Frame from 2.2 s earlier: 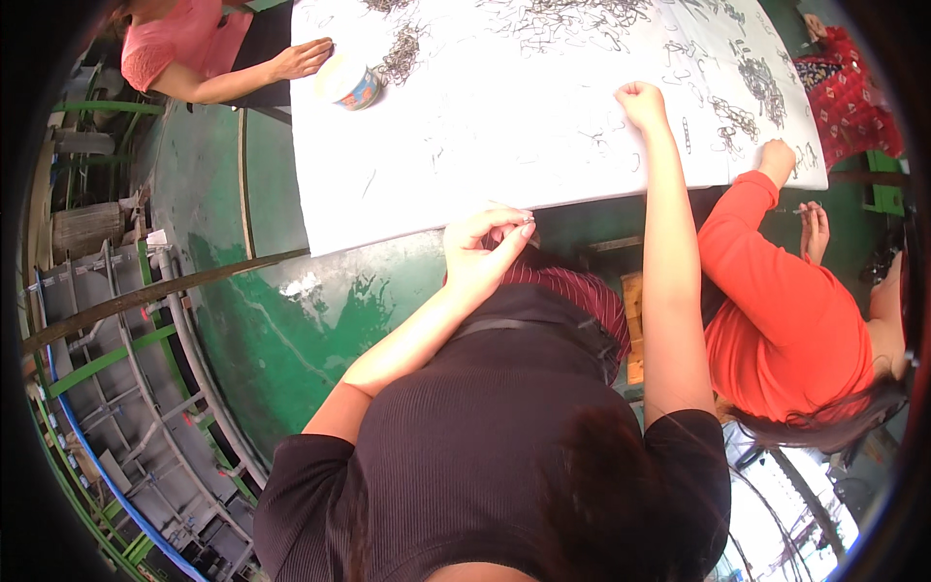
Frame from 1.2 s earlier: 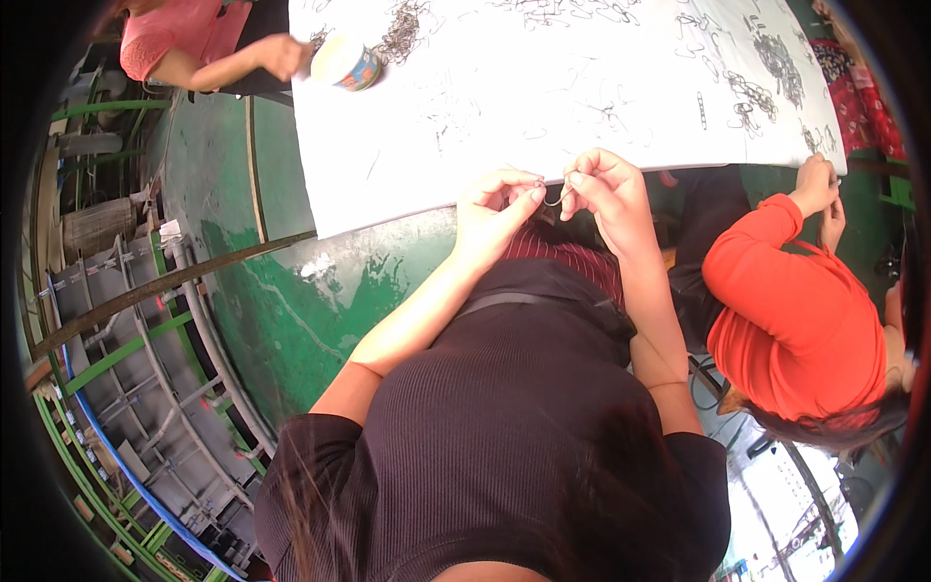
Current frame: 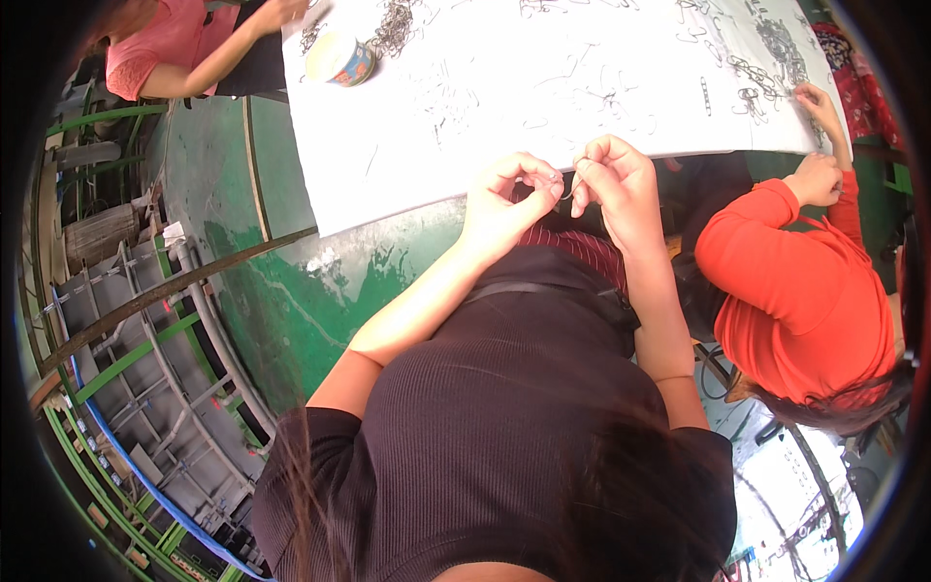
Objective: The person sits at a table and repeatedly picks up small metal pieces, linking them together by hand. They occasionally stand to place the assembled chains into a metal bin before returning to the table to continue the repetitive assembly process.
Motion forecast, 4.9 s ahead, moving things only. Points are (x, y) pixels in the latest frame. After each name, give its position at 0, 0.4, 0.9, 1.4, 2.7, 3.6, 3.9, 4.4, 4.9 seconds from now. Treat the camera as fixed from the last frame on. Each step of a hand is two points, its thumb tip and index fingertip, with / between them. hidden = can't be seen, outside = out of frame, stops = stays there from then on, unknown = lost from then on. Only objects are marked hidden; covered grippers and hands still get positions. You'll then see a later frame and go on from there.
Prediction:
chain of metal hooks and clips: (564, 186) (562, 178) (561, 179) (555, 182) (523, 159) (523, 169) (527, 165) (546, 180) (553, 190)
wire S-hook: hidden hidden hidden hidden hidden (625, 30) (559, 147) (555, 170) (568, 158)
left hand: (557, 190)/(555, 181) (550, 194)/(549, 156) (497, 114)/(487, 111) (546, 133)/(550, 136) (525, 164)/(512, 163) (521, 176)/(513, 173) (525, 167)/(515, 164) (548, 187)/(539, 179) (555, 196)/(551, 187)
right hand: (581, 162)/(587, 167) (584, 165)/(592, 168) (582, 178)/(596, 182) (567, 164)/(575, 167) (567, 106)/(560, 108) (625, 25)/(625, 28) (571, 137)/(571, 140) (566, 169)/(567, 171) (571, 170)/(574, 173)

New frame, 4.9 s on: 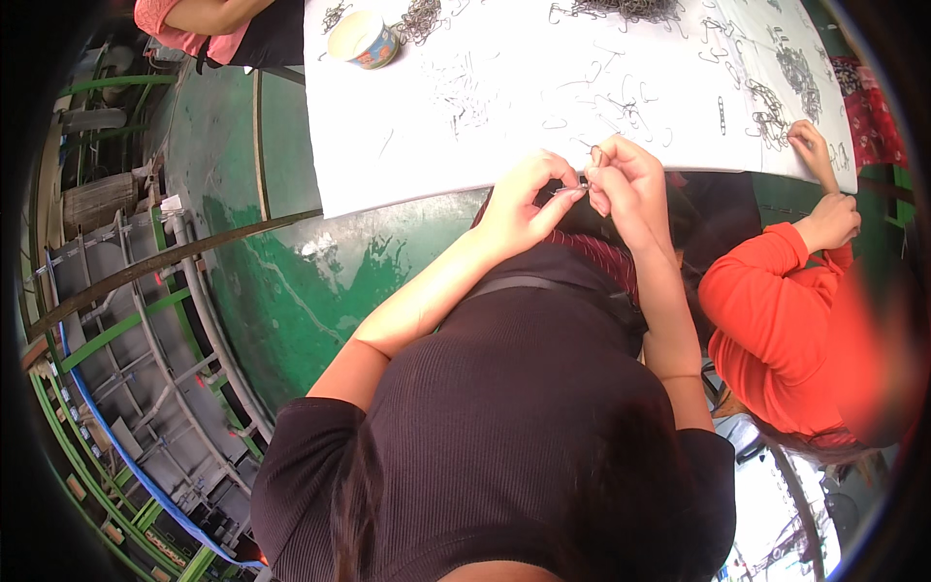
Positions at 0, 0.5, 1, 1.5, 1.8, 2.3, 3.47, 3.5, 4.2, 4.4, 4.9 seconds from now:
chain of metal hooks and clips: (573, 189) (572, 184) (574, 184) (569, 183) (564, 173) (556, 173) (550, 189) (551, 189) (564, 178) (574, 177) (581, 191)
wire S-hook: (591, 160) (592, 179) hidden hidden hidden hidden hidden hidden hidden hidden hidden
flat metal clip: hidden hidden hidden (507, 116) (563, 145) hidden hidden hidden hidden hidden hidden
wire S-hook: hidden hidden hidden hidden hidden hidden (583, 64) (583, 64) (577, 175) (590, 165) (623, 188)
left hand: (573, 196)/(571, 187) (499, 140)/(484, 128) (488, 124)/(475, 116) (517, 120)/(513, 116) (557, 150)/(561, 143) (552, 164)/(556, 157) (550, 193)/(553, 191) (550, 192)/(553, 190) (562, 183)/(567, 173) (559, 185)/(562, 175) (434, 144)/(420, 129)
right hand: (593, 172)/(596, 175) (596, 191)/(602, 192) (596, 190)/(602, 193) (587, 187)/(588, 182) (576, 179)/(579, 171) (575, 167)/(579, 148) (592, 51)/(595, 52) (591, 48)/(594, 50) (591, 144)/(593, 152) (594, 161)/(603, 165) (629, 188)/(639, 190)

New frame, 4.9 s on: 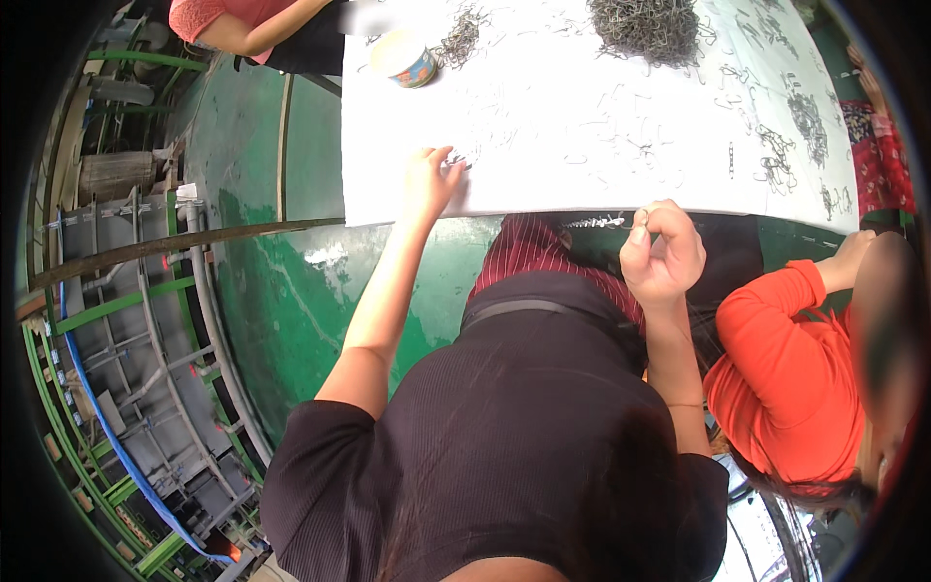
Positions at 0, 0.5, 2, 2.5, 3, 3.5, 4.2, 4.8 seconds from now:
chain of metal hooks and clips: (596, 223) (595, 217) (559, 210) (553, 212) (536, 203) (542, 199) (531, 200) (541, 218)
flat metal clip: hidden (467, 154) (569, 192) hidden hidden hidden hidden hidden
wire S-hook: hidden hidden hidden hidden (593, 113) (560, 179) (553, 186) (571, 208)
left hand: (460, 168)/(448, 151) (466, 150)/(459, 148) (553, 182)/(566, 200) (553, 206)/(557, 215) (517, 193)/(530, 203) (532, 184)/(544, 201) (525, 189)/(541, 203) (543, 216)/(560, 220)
right hand: (639, 222)/(648, 225) (622, 216)/(629, 217) (572, 215)/(578, 209) (602, 98)/(608, 101) (593, 96)/(587, 99) (565, 181)/(564, 175) (559, 197)/(560, 194) (576, 208)/(575, 201)

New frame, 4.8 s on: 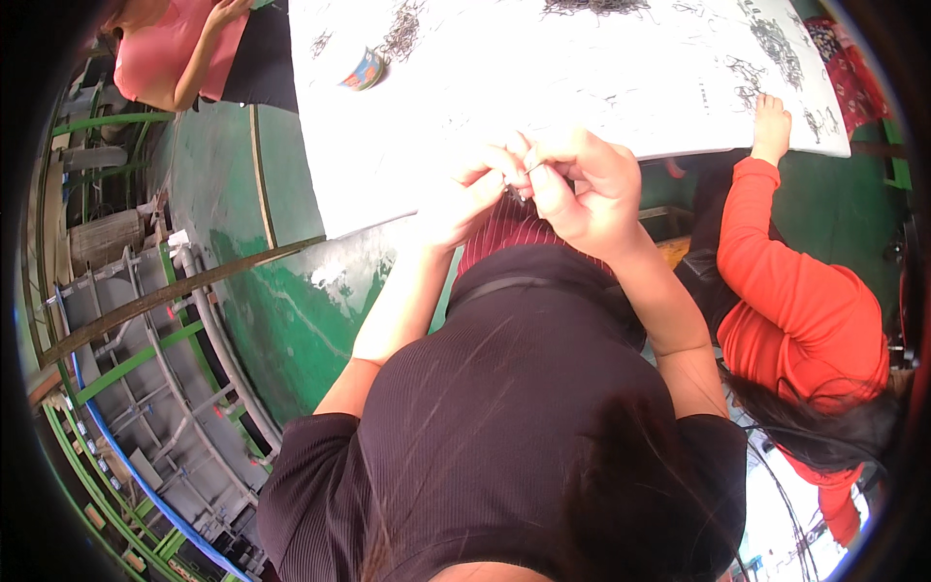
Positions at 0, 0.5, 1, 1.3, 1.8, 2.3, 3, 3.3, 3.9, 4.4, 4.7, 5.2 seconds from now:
chain of metal hooks and clips: (518, 192) (498, 192) (592, 349) (569, 466) outside outside outside outside outside outside outside outside
left hand: (498, 184)/(518, 185) (563, 108)/(600, 121) (639, 243)/(651, 250) (672, 314)/(677, 324) (592, 253)/(592, 254) (581, 250)/(578, 250) (554, 203)/(552, 204) (564, 237)/(564, 237) (553, 223)/(543, 218) stops
right hand: (531, 169)/(528, 161) (633, 216)/(641, 222) (630, 551)/(635, 561) outside outside outside outside outside (515, 499)/(509, 508) (518, 493)/(512, 499) (536, 488)/(534, 494) (533, 480)/(524, 485)

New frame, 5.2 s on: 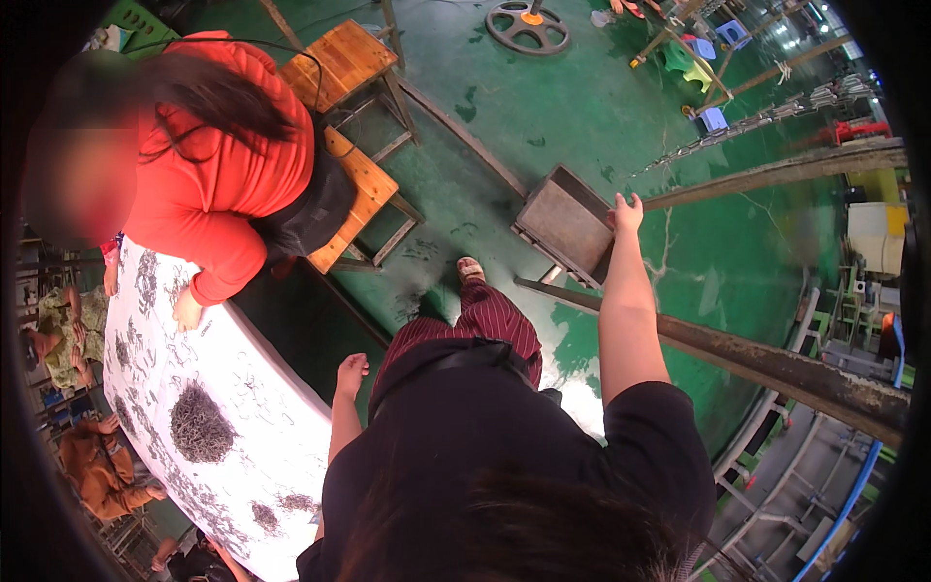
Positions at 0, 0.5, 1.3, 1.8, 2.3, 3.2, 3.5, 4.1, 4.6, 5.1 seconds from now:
chain of metal hooks and clips: (742, 125) (741, 163) (736, 142) (735, 150) (739, 150) (736, 150) (739, 143) (716, 148) (711, 157) (706, 154)
left hand: (363, 356)/(366, 357) (373, 354)/(375, 354) (349, 361)/(352, 361) (346, 363)/(350, 363) (338, 345)/(344, 344) (374, 354)/(376, 355) (414, 325)/(412, 326) (568, 210)/(573, 195) (620, 191)/(618, 185) (607, 188)/(603, 185)
right hand: (615, 192)/(630, 192) (653, 197)/(669, 202) (641, 181)/(640, 180) (653, 182)/(652, 182) (654, 184)/(654, 182) (644, 189)/(658, 187) (647, 172)/(656, 171) (624, 179)/(626, 177) (616, 193)/(615, 189) (615, 185)/(616, 179)

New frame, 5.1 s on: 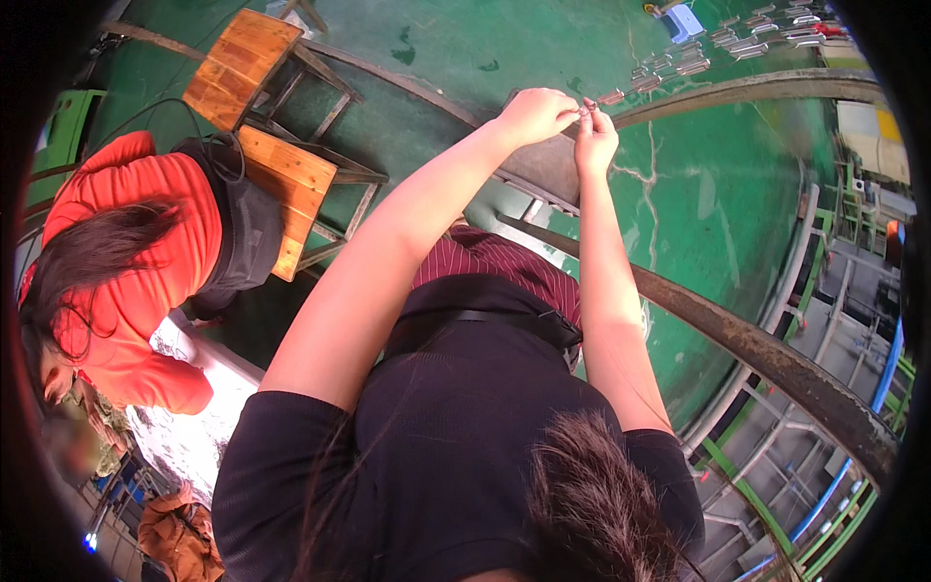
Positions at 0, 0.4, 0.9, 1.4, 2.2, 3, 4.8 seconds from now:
chain of metal hooks and clips: (694, 65) (694, 66) (695, 62) (674, 68) (665, 63) (637, 61) (720, 77)
left hand: (574, 117)/(569, 113) (578, 118)/(570, 116) (581, 123)/(586, 117) (581, 124)/(586, 118) (574, 109)/(574, 105) (563, 99)/(574, 97) (416, 242)/(422, 239)
right hand: (584, 110)/(584, 102) (576, 104)/(574, 94) (579, 113)/(575, 101) (577, 113)/(571, 100) (596, 111)/(590, 107) (583, 96)/(583, 93) (603, 105)/(639, 103)

